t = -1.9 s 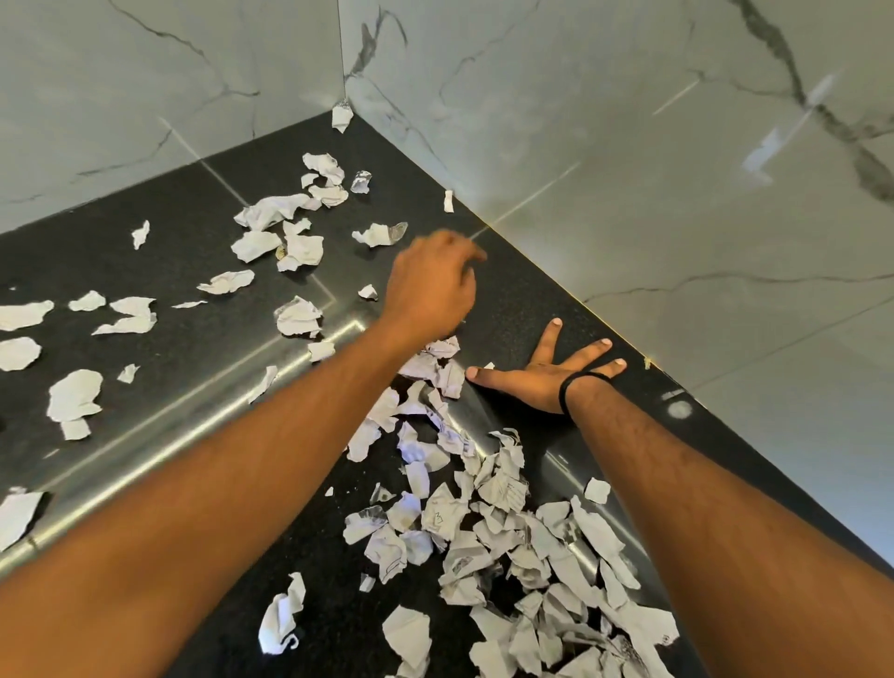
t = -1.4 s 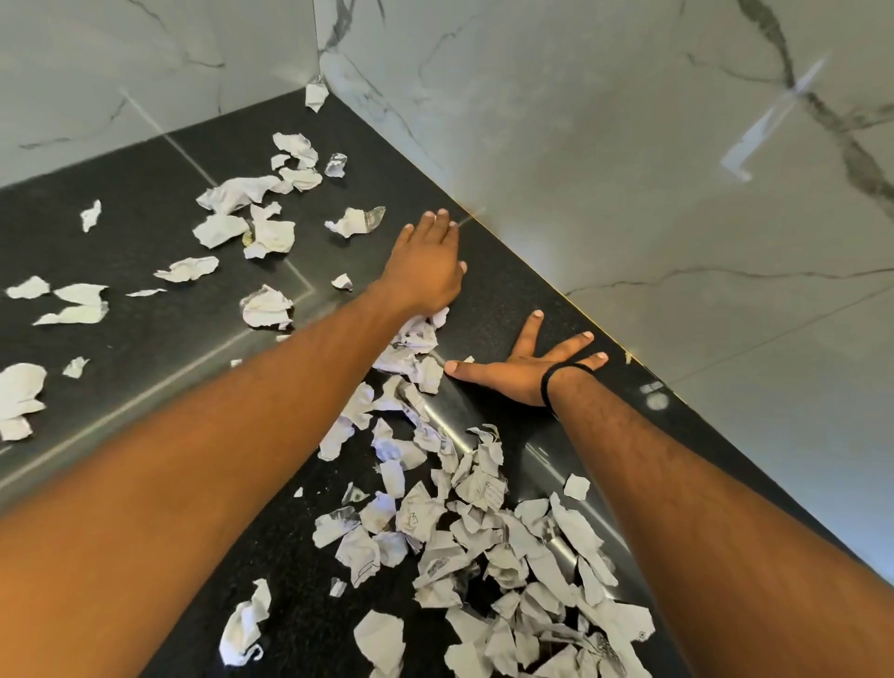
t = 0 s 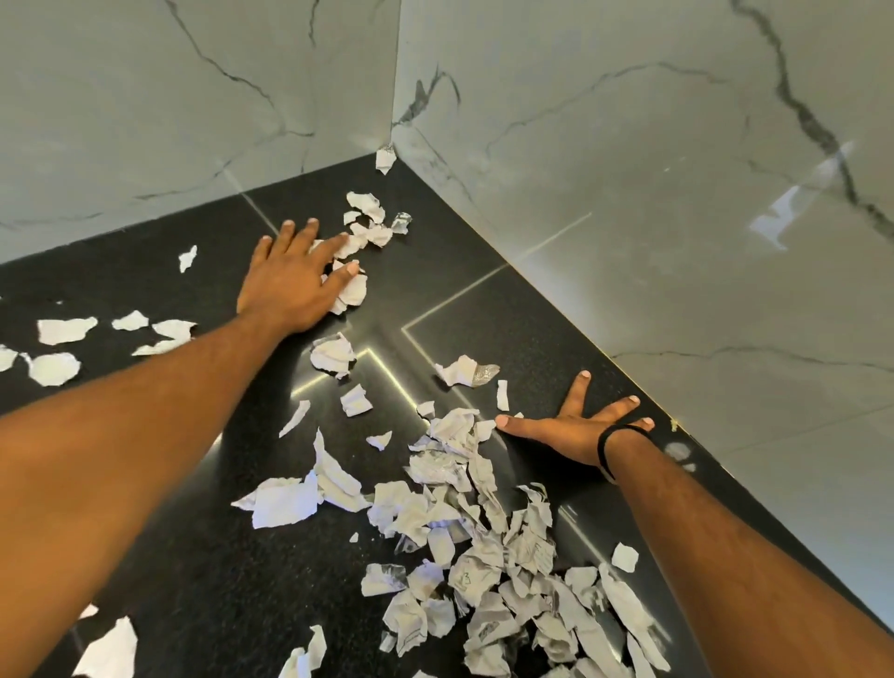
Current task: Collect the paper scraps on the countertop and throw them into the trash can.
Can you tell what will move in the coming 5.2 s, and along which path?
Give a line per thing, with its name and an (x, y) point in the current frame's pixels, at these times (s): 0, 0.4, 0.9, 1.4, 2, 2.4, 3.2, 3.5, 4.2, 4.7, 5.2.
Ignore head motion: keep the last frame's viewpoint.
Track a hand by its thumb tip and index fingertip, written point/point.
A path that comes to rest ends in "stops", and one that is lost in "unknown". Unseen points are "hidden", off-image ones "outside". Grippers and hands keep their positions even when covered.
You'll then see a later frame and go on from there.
pile of torn white paper scraps: (461, 524) (411, 454) (348, 339) (352, 352) (355, 367) (373, 436) (434, 643) (457, 597) (450, 622) outside outside
left hand: (352, 264)/(342, 237) (348, 260)/(323, 217) (329, 249)/(321, 208) (327, 253)/(329, 222) (329, 254)/(327, 220) (351, 276)/(367, 247) (415, 436)/(437, 387) (416, 431)/(429, 375) (406, 422)/(425, 379) (365, 505)/(371, 505) outside
right hand: (494, 424)/(582, 375) (431, 238)/(442, 233) (358, 262)/(351, 241) (355, 192)/(371, 155) (369, 284)/(371, 258) (368, 349)/(367, 324) (449, 472)/(439, 468) (498, 385)/(548, 363) (430, 476)/(441, 432) (379, 555)/(390, 492) outside

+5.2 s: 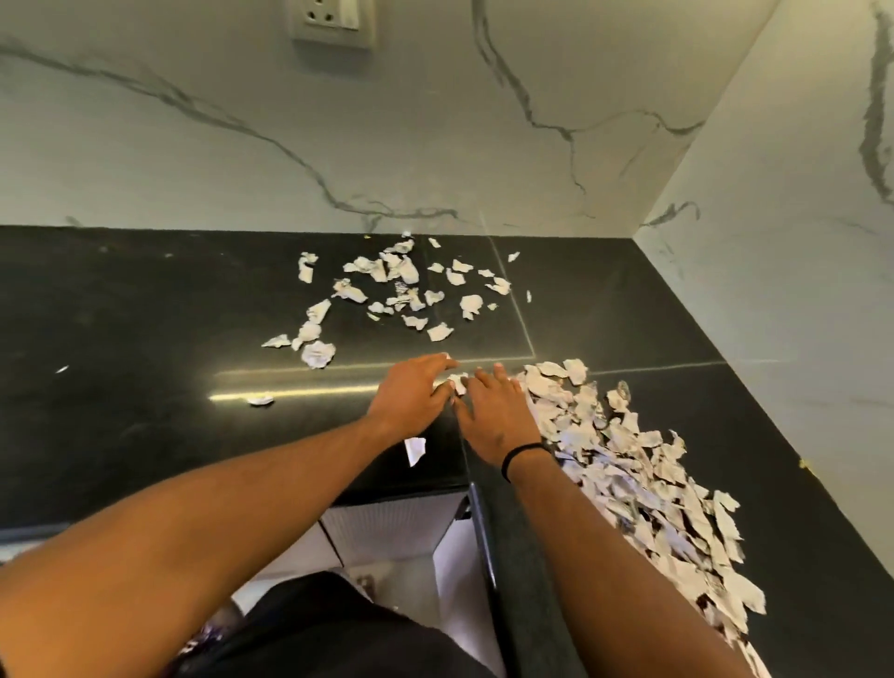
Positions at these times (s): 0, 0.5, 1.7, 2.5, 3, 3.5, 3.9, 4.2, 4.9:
pile of torn white paper scraps: (629, 489) (585, 448) (393, 307) (417, 292) (421, 294) (424, 296) (437, 300) (420, 317) (430, 314)
left hand: (450, 382)/(455, 361) (300, 405)/(259, 376) (332, 321)/(336, 309) (390, 297)/(401, 289) (355, 283)/(343, 263) (342, 280)/(339, 262) stops
right hand: (457, 397)/(463, 376) (367, 428)/(363, 396) (333, 372)/(367, 326) (345, 349)/(393, 299) (373, 334)/(384, 309) (354, 290)/(349, 273) (389, 297)/(394, 297) (361, 247)/(371, 234) (385, 286)/(388, 294)

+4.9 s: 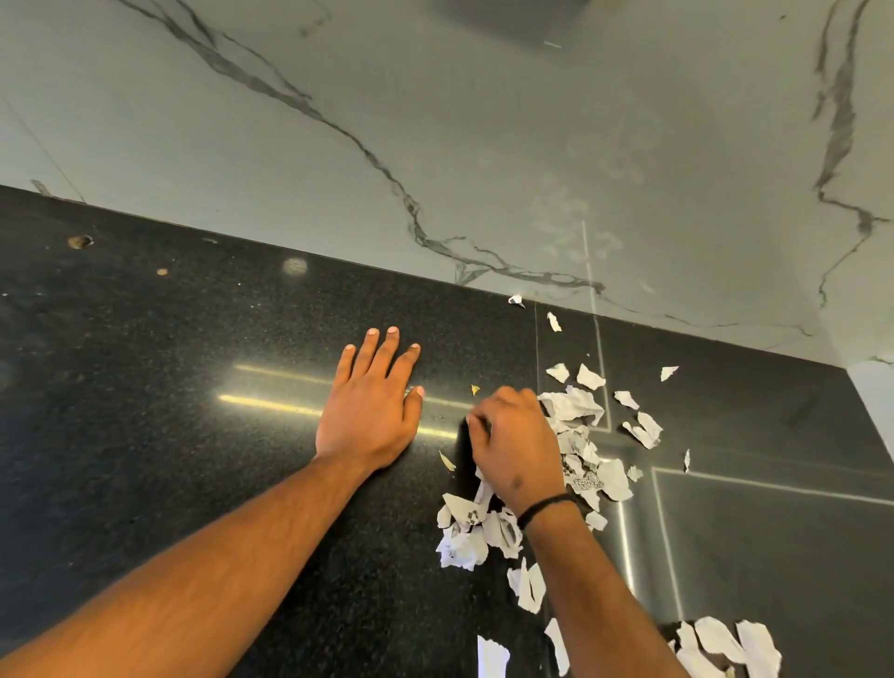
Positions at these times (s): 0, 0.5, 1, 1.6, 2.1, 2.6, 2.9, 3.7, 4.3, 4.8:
pile of torn white paper scraps: (538, 482) (515, 495) (525, 492) (523, 494) (516, 496) (509, 510) (512, 511) (509, 515) outside outside
left hand: (418, 384)/(412, 341) (416, 383)/(412, 342) (453, 417)/(458, 370) (468, 414)/(473, 363) (468, 414)/(473, 363) (468, 413)/(472, 365) (467, 414)/(473, 366) (466, 414)/(475, 367) (479, 440)/(499, 404) (538, 522)/(557, 504)
right hand: (475, 409)/(475, 416) (516, 317)/(513, 315) (499, 390)/(502, 405) (545, 406)/(540, 413) (615, 353)/(654, 350) (541, 435)/(535, 448) (598, 389)/(627, 392) (545, 423)/(570, 414) (583, 521)/(579, 487) outside/(521, 604)

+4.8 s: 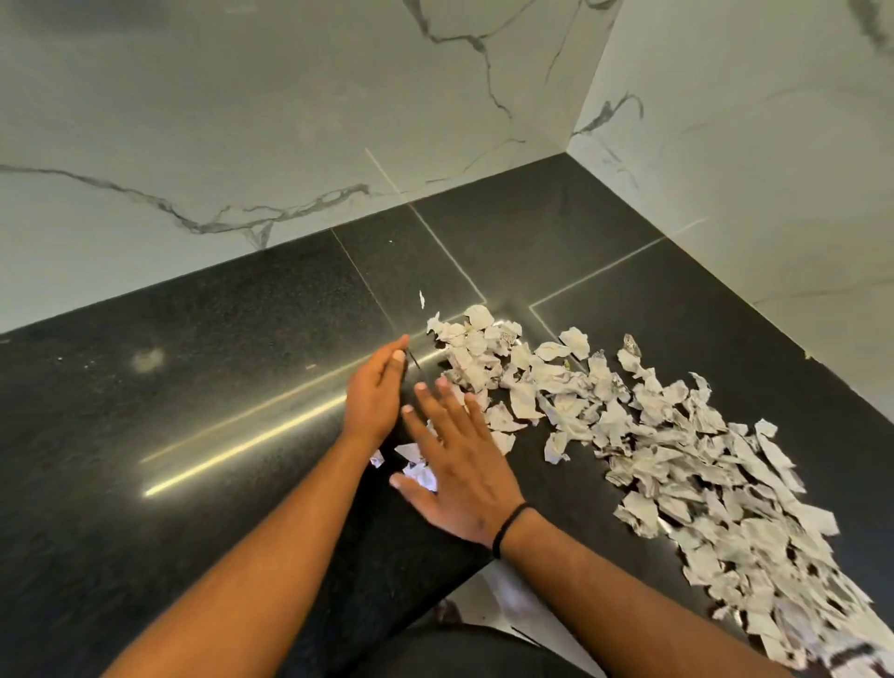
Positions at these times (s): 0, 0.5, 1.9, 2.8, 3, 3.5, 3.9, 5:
pile of torn white paper scraps: (643, 433) (629, 434) (647, 449) (726, 510) (712, 495) (672, 457) (649, 468) (649, 468)
handful of white paper scraps: hidden hidden hidden hidden hidden (735, 532) (776, 497) outside
left hand: (399, 356)/(408, 339) (415, 455)/(387, 396) (496, 401)/(485, 384) (694, 623)/(687, 564) (719, 614)/(718, 582) (725, 485)/(697, 437) (788, 476)/(819, 495) outside
right hand: (397, 469)/(410, 404) (434, 427)/(425, 398) (623, 467)/(627, 439) (825, 628)/outside (804, 581)/(846, 555) (802, 546)/(822, 523) (774, 493)/(768, 464) outside

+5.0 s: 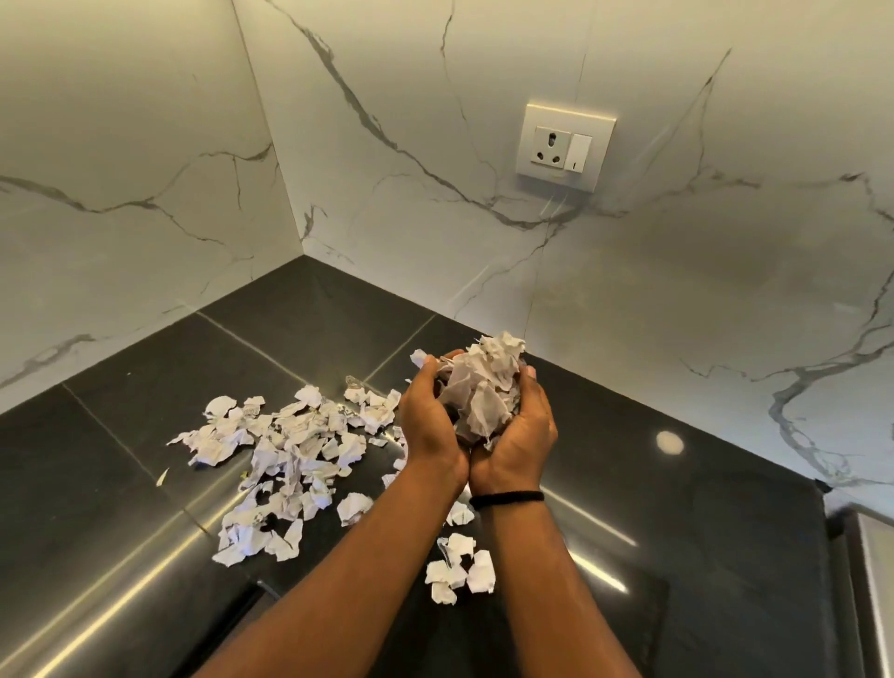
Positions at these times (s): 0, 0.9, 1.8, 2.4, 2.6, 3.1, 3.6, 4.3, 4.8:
handful of white paper scraps: (482, 387) (364, 438) outside outside outside outside outside hidden hidden
left hand: (433, 362)/(463, 360) (297, 410)/(353, 403) unknown
right hand: (518, 371)/(501, 362) (410, 406)/(386, 384) outside outside outside outside outside outside outside

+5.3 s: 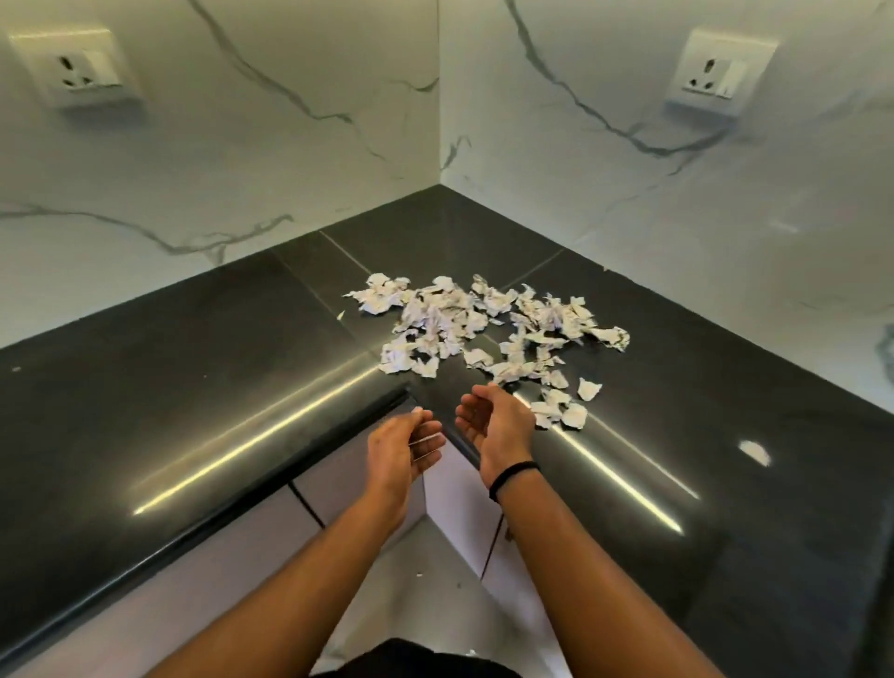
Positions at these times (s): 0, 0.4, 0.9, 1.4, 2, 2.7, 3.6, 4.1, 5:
pile of torn white paper scraps: (482, 333) (482, 333) (473, 310) (474, 315) (489, 315) (468, 331) (474, 321) (473, 314) (487, 309)
left hand: (419, 412)/(436, 420) (511, 428)/(518, 419) (511, 372)/(520, 368) (420, 299)/(412, 283) (461, 294)/(459, 283) (451, 283)/(437, 272) (441, 290)/(442, 286) (435, 383)/(430, 317) (464, 311)/(454, 298)
right hand: (481, 391)/(470, 394) (573, 382)/(572, 384) (531, 366)/(560, 352) (563, 315)/(589, 312) (546, 299)/(560, 297) (499, 289)/(514, 287) (513, 279)/(524, 279) (514, 324)/(545, 314) (485, 343)/(533, 318)

